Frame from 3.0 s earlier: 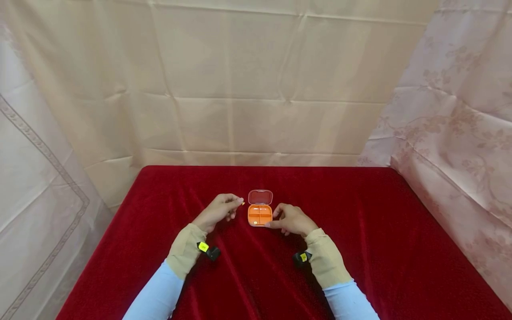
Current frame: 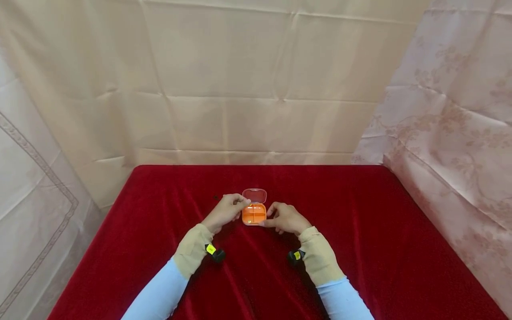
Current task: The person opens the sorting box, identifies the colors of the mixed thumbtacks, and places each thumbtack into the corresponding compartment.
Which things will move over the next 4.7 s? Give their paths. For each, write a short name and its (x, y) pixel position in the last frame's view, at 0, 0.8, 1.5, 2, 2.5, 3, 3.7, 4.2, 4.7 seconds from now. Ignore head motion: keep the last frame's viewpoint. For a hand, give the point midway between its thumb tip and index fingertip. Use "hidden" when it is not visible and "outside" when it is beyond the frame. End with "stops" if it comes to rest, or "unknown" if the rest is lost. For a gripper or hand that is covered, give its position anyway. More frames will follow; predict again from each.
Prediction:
gold thumbtack: (249, 205) hidden hidden hidden (257, 219) stops
left hand: (251, 203) (253, 205) (257, 208) (258, 212) (257, 213) (218, 192) (218, 199) (216, 197) (214, 197)

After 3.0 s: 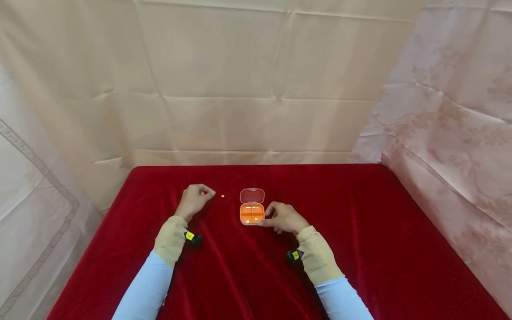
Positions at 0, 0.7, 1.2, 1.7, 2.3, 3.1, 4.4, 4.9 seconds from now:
left hand: (216, 192) (217, 200) (215, 197) (213, 197) (210, 201) (220, 195) stops

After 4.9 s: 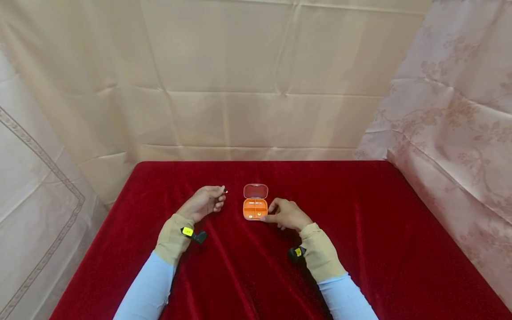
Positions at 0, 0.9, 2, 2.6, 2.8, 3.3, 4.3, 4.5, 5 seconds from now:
black thumbtack: (226, 189) (226, 190) (229, 191) (233, 193) (233, 193) (235, 194) (239, 196) stops
left hand: (225, 191) (227, 192) (229, 193) (232, 196) (233, 196) (236, 197) (239, 198) stops

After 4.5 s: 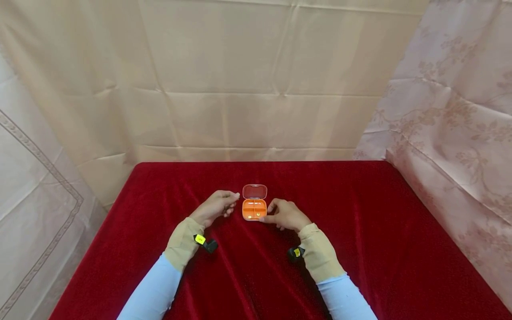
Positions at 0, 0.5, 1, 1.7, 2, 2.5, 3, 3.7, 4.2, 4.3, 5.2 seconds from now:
black thumbtack: (239, 197) (241, 198) (244, 198) (252, 199) (253, 201) (257, 202) hidden hidden hidden hidden hidden
left hand: (239, 200) (242, 200) (245, 199) (253, 199) (254, 200) (257, 202) (257, 202) (229, 189) (229, 191) (229, 192) (224, 193)

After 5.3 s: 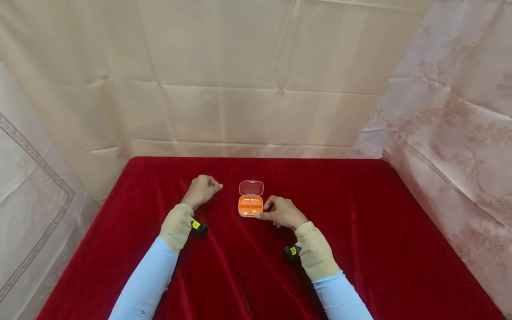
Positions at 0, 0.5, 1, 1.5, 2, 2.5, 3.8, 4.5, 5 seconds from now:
pink thumbtack: (222, 186) (231, 179) (236, 181) (234, 183) (233, 183) (235, 184) (239, 189) (240, 190) (241, 192)
left hand: (222, 188) (232, 182) (236, 184) (235, 185) (234, 185) (235, 186) (240, 190) stops

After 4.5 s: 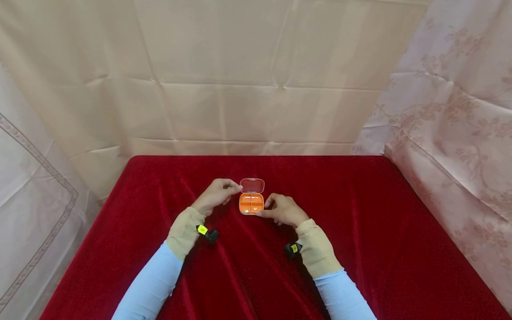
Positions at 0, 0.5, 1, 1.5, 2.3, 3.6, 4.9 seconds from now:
pink thumbtack: (241, 188) (242, 190) (244, 192) (245, 194) (246, 197) (247, 199) hidden
left hand: (243, 190) (243, 191) (245, 193) (246, 195) (247, 197) (248, 199) (246, 185)

